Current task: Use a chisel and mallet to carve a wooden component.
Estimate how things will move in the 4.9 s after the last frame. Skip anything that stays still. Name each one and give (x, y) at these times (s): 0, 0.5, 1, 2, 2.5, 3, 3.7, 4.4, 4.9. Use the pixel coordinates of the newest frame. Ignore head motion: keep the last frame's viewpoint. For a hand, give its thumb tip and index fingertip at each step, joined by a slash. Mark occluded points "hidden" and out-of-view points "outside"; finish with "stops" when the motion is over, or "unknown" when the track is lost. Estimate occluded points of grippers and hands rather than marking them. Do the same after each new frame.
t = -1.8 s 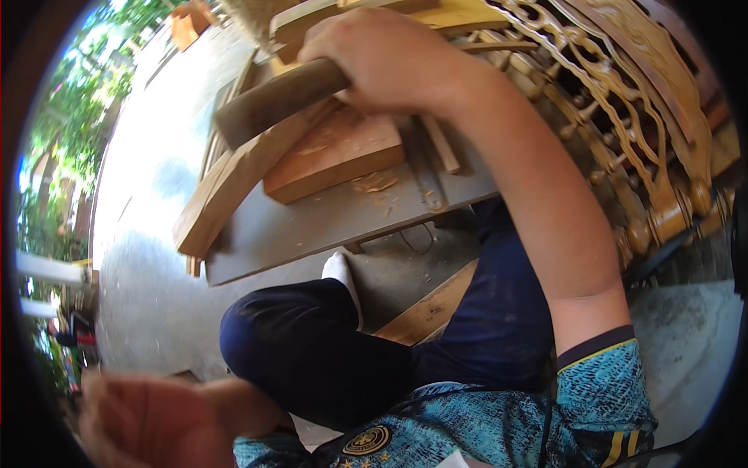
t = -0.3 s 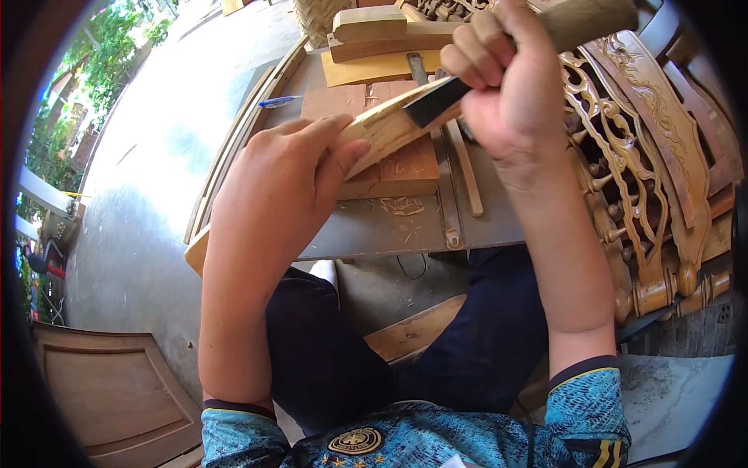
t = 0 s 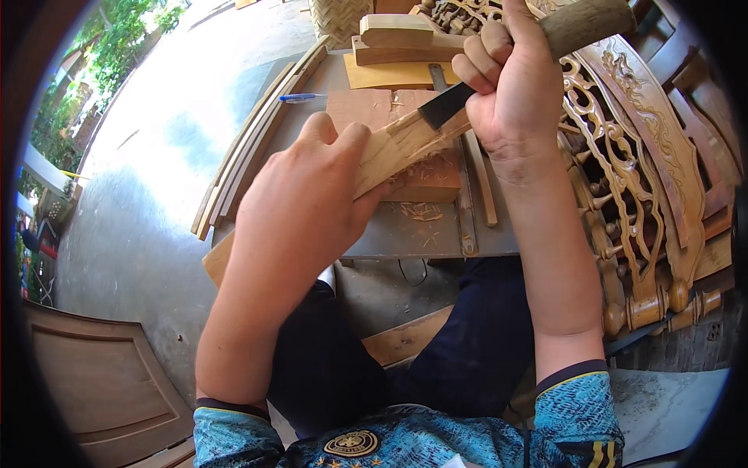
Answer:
wooden-handled chisel: (532, 53) (511, 63) (546, 61) (467, 55) (462, 54) (470, 72) (374, 157) (397, 151) (399, 146)
curved pale wooden piece: (362, 166) (369, 169) (360, 166) (310, 159) (356, 154) (364, 140) (357, 150) (382, 150) (361, 134)
left hand: (374, 186)/(348, 154) (360, 191)/(344, 165) (378, 197)/(370, 138) (377, 161)/(382, 115) (383, 167)/(354, 158) (386, 155)/(362, 148) (372, 164)/(349, 165) (375, 151)/(363, 124) (377, 151)/(364, 114)
right hand: outside/(520, 39) (499, 1)/(516, 57) (485, 16)/(513, 76) (457, 28)/(446, 89) outside/(469, 64) (385, 9)/(447, 75) (298, 20)/(391, 78) (332, 35)/(407, 76) (358, 50)/(399, 74)

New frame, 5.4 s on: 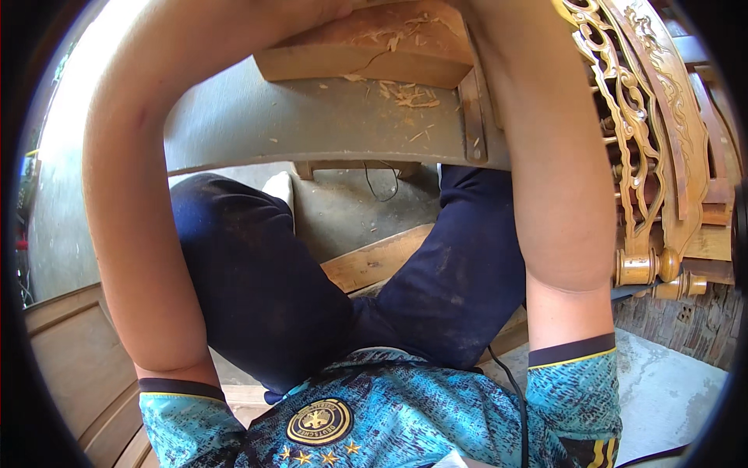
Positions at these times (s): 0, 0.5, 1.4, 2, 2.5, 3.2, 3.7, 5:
left hand: outside (360, 10)/outside outside outside outside outside outside outside

